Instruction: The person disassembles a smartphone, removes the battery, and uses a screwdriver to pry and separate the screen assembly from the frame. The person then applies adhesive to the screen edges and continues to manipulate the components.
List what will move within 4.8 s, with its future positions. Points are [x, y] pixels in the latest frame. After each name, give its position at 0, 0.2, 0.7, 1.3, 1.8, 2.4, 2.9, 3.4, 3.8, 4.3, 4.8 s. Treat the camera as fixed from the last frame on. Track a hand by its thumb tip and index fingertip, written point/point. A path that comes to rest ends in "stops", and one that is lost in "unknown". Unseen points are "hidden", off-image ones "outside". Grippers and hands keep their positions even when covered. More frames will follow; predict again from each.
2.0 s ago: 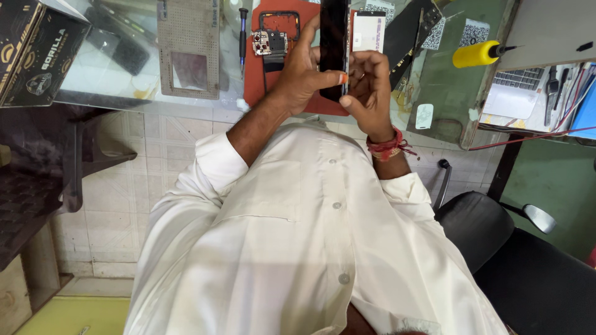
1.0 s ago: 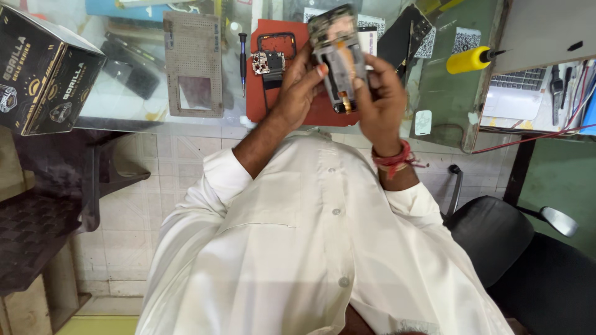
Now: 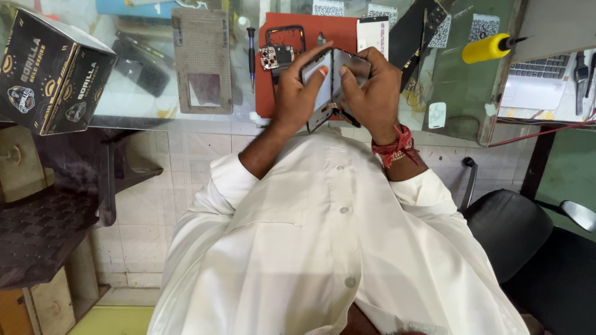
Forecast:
phone chassis with pale inner plate: [319, 88] [320, 91] [327, 82] [332, 73] [338, 67] [318, 54] [301, 67] [277, 79] [268, 89] [305, 92] [341, 66]
phone screen panel with flex cable: [352, 82] [353, 84] [353, 80] [354, 72] [356, 66] [349, 58] [376, 53] [385, 12] outside stops
left hand: [324, 72]/[328, 43] [326, 74]/[332, 47] [329, 75]/[334, 45] [336, 73]/[338, 41] [339, 69]/[336, 34] [316, 51]/[315, 20] [296, 47]/[298, 16] [261, 45]/[273, 25] [247, 54]/[262, 36] [278, 49]/[297, 28] [224, 50]/[223, 36]
right hand: [345, 71]/[349, 65] [340, 67]/[345, 64] [344, 67]/[348, 66] [349, 65]/[354, 62] [355, 58]/[361, 51] [358, 60]/[359, 64] [389, 56]/[389, 59] outside/[405, 8] outside [329, 106]/[326, 94] [347, 85]/[347, 74]

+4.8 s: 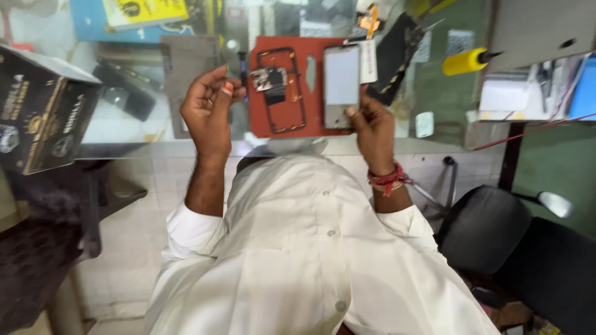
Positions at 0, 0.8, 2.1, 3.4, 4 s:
phone chassis with pale inner plate: [341, 87] [269, 76] [281, 73] [299, 75] [299, 75]
blue and black screwdriver: [244, 73] [244, 73] [155, 38] [344, 102] [350, 105]
left hand: [227, 82]/[224, 67] [265, 83]/[264, 61] [188, 54]/[174, 53] [298, 114]/[306, 58] [299, 118]/[310, 64]
right hand: [349, 107]/[348, 95] [310, 71]/[337, 56] [271, 118]/[290, 89] [326, 108]/[328, 103] [327, 114]/[331, 111]

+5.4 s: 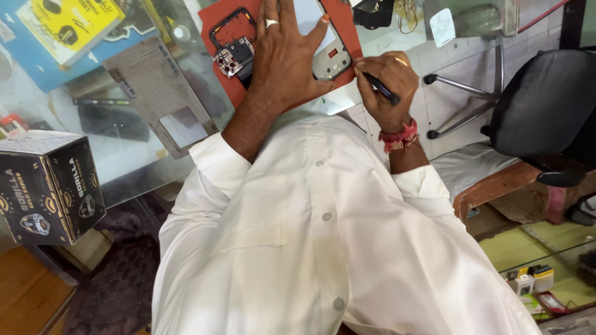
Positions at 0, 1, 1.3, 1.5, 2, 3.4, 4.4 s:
blue and black screwdriver: [376, 84] [361, 55] [344, 11] [344, 13] [340, 1] outside outside
left hand: [337, 76]/[323, 15] [337, 80]/[326, 29] [348, 78]/[326, 28] [339, 85]/[327, 34] [341, 84]/[326, 33] [342, 84]/[323, 43] [336, 82]/[323, 40]
right hand: [356, 65]/[359, 64] [339, 39]/[341, 37] [320, 3]/outside [322, 3]/outside outside outside outside

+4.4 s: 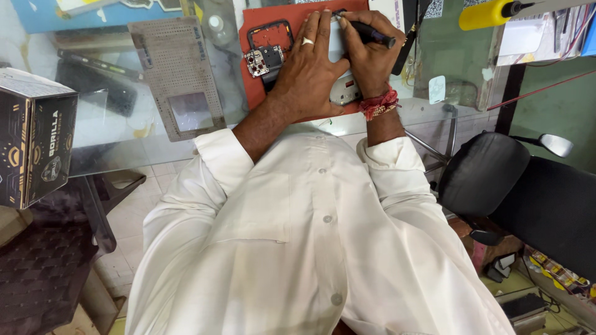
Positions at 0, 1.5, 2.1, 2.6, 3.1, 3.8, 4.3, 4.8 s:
blue and black screwdriver: [365, 31] [385, 114] [391, 115] [390, 100] [391, 100] [427, 68] [397, 100] [388, 66]
left hand: [345, 103]/[342, 64] [346, 101]/[349, 53] stops
right hand: [343, 20]/[347, 17] [369, 98]/[373, 97] [370, 101]/[374, 99] [370, 90]/[375, 87] [369, 88]/[374, 86] [400, 53]/[405, 52] [373, 95]/[378, 92] [365, 58]/[371, 56]

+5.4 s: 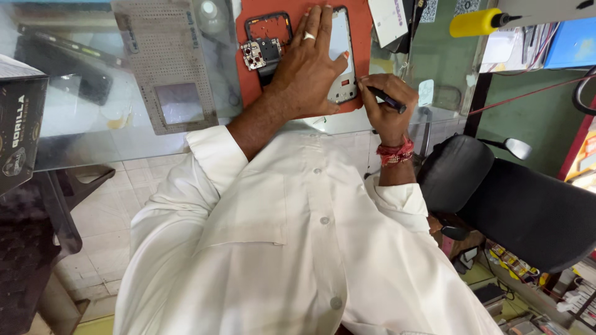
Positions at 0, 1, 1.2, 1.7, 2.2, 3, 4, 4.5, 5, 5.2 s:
blue and black screwdriver: [382, 95] [381, 57] [376, 29] [393, 42] [379, 13] [384, 9] [380, 37] [397, 73] [374, 4] outside
right hand: [361, 81]/[366, 79] [357, 44]/[362, 40] [353, 16]/[359, 12] [365, 29]/[369, 26] [351, 10]/[359, 14] [356, 3]/[381, 11] [353, 30]/[359, 34] [368, 66]/[373, 66] outside/[349, 6] outside/[355, 5]

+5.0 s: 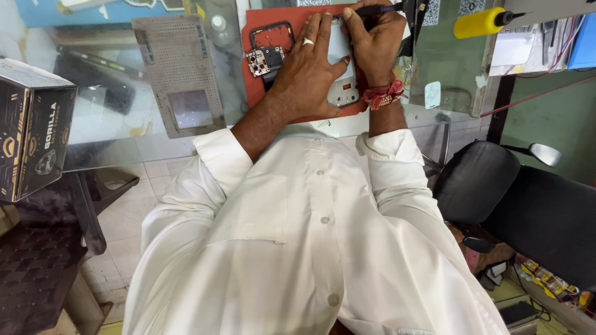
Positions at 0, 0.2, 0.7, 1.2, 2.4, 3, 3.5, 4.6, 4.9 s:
blue and black screwdriver: [372, 10] [367, 5] [368, 8] [367, 7] [369, 11] [372, 7] [377, 9] [367, 38] [371, 36]
right hand: [346, 8]/[348, 13] [348, 1]/[354, 12] [347, 4]/[352, 11] [348, 2]/[353, 10] [345, 5]/[353, 18] [350, 2]/[355, 13] [355, 2]/[359, 10] [344, 25]/[350, 24] [350, 23]/[354, 23]

